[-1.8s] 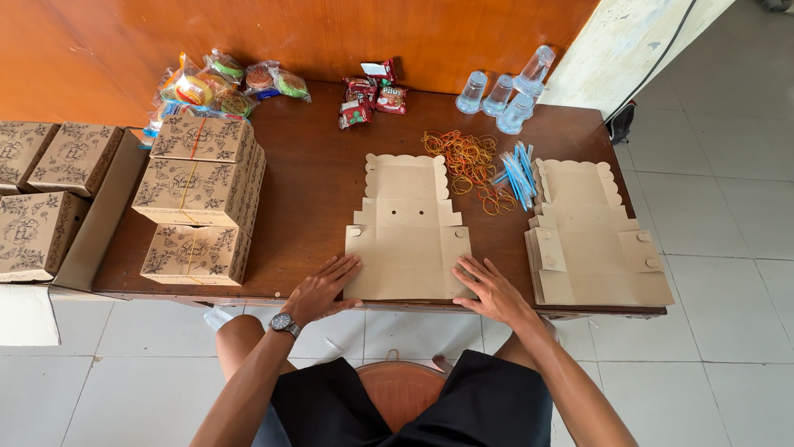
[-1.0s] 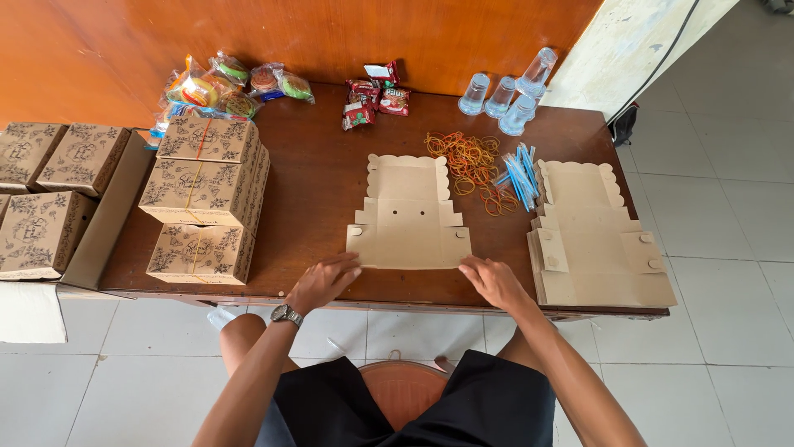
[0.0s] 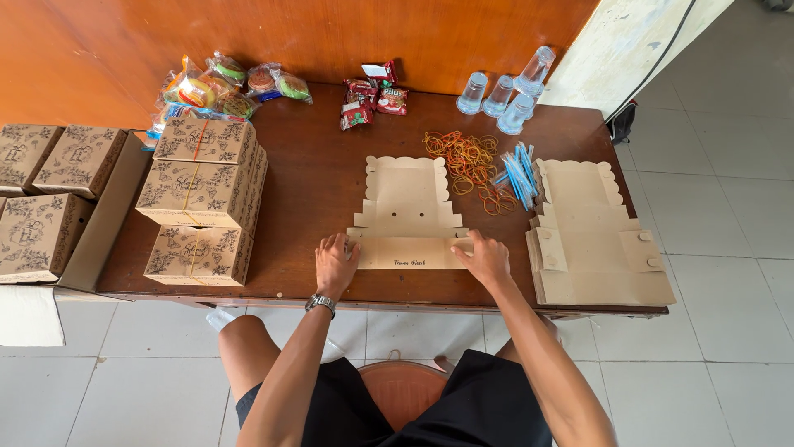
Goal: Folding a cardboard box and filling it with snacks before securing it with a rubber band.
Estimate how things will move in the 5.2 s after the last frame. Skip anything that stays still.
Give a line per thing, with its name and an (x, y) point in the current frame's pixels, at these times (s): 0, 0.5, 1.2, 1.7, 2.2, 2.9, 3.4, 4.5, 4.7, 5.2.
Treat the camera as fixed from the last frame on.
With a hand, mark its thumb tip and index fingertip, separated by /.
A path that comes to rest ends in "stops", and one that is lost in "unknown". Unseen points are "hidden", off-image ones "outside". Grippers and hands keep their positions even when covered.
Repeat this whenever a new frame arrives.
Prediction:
left hand: (356, 248)/(349, 245) (355, 249)/(348, 244) (396, 265)/(372, 251) (397, 270)/(393, 264) (401, 273)/(392, 267) (365, 274)/(373, 269) (367, 279)/(364, 267) (357, 286)/(361, 258) (353, 280)/(359, 260) (346, 266)/(344, 263)
right hand: (455, 250)/(469, 238) (452, 255)/(465, 239) (417, 266)/(454, 250) (415, 265)/(431, 256) (411, 271)/(426, 262) (439, 271)/(438, 266) (444, 280)/(450, 268) (450, 281)/(444, 263) (452, 278)/(445, 263) (457, 260)/(460, 263)

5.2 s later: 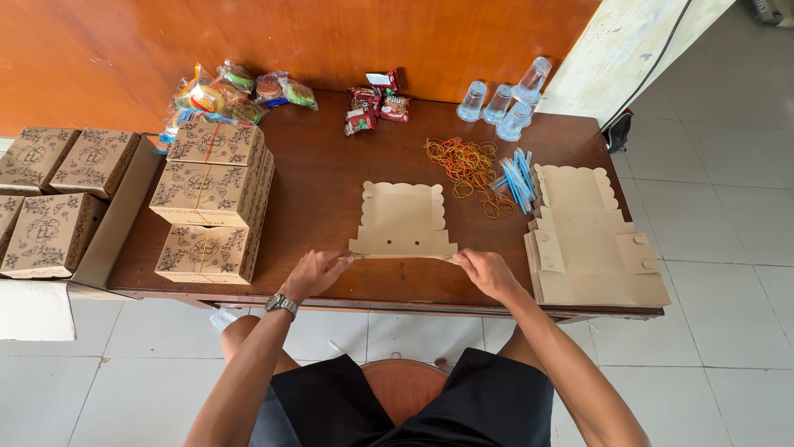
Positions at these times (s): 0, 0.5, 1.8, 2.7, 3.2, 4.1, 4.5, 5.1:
flat brown cardboard box blank: (402, 228) (404, 244) (404, 253) stops
left hand: (350, 263)/(348, 261) (350, 245)/(341, 252) (364, 259)/(371, 254) (394, 276)/(374, 244) (385, 278)/(382, 249) (385, 282)/(372, 259) (379, 283)/(361, 258) (379, 286)/(362, 259)
right hand: (458, 259)/(460, 263) (454, 244)/(461, 248) (445, 261)/(435, 255) (408, 281)/(422, 253) (405, 286)/(421, 252) (408, 277)/(421, 247) (388, 274)/(399, 249) (372, 300)/(370, 271)

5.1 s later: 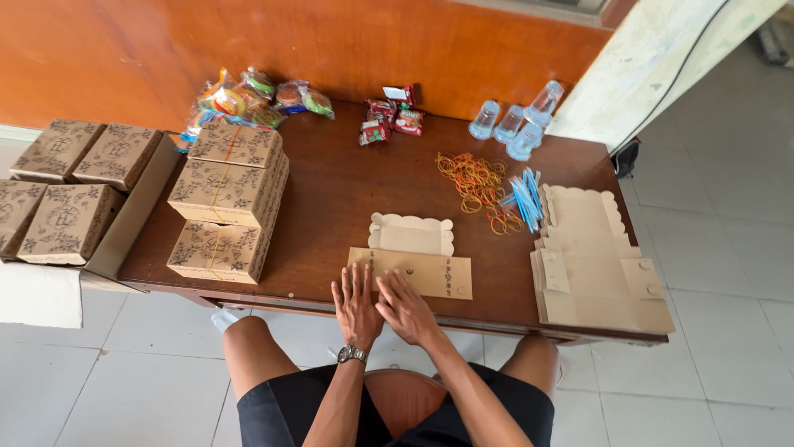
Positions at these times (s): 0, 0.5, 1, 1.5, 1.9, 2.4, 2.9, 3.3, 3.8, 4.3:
left hand: (383, 294)/(368, 265) (387, 288)/(369, 267) (430, 303)/(419, 277) (381, 297)/(367, 273) (379, 297)/(374, 301) (360, 294)/(351, 287) (400, 302)/(395, 279) (406, 306)/(403, 290) stops
right hand: (376, 307)/(376, 277) (430, 303)/(439, 276) (434, 301)/(438, 276) (425, 291)/(439, 278) (402, 288)/(403, 244) (405, 299)/(399, 283) (410, 314)/(403, 308) (417, 286)/(411, 280) (410, 232)/(413, 200) (408, 233)/(411, 194)

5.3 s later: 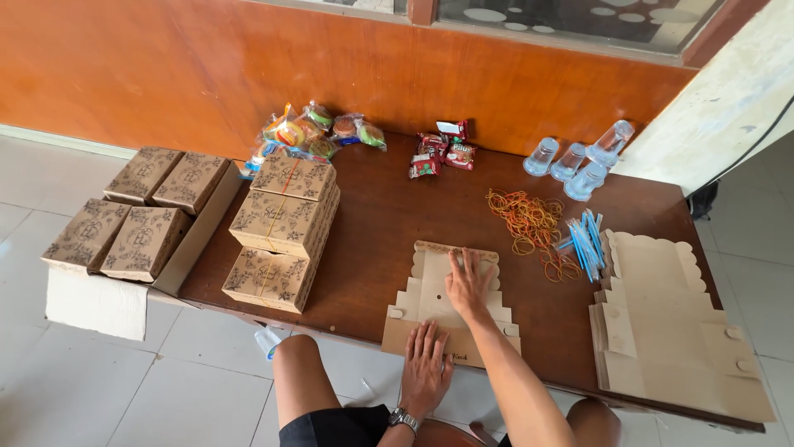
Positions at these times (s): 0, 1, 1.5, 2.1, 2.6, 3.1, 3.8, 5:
right hand: (452, 274)/(451, 252) (444, 271)/(457, 255) (453, 271)/(485, 254) (452, 271)/(479, 253) (452, 270)/(458, 249) (449, 264)/(429, 240) (446, 274)/(458, 250) (449, 278)/(443, 250)

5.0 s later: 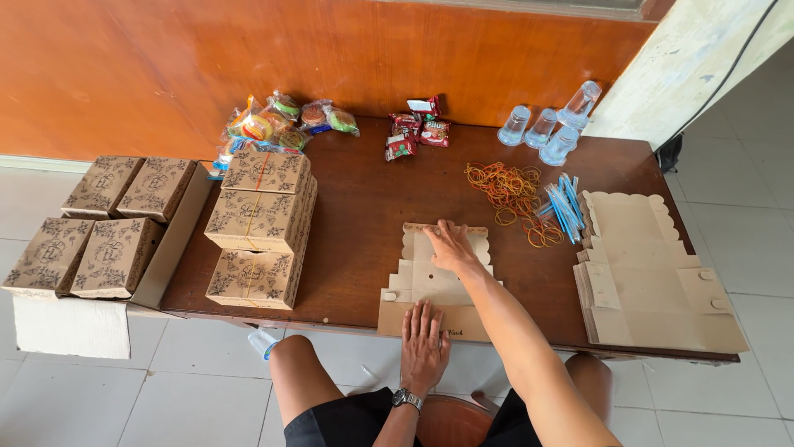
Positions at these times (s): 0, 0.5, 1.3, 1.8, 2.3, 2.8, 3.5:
right hand: (436, 256)/(427, 230) (437, 256)/(432, 237) (437, 257)/(435, 235) (438, 255)/(437, 231) (442, 263)/(441, 252) (442, 305)/(443, 293) (441, 320)/(443, 305)

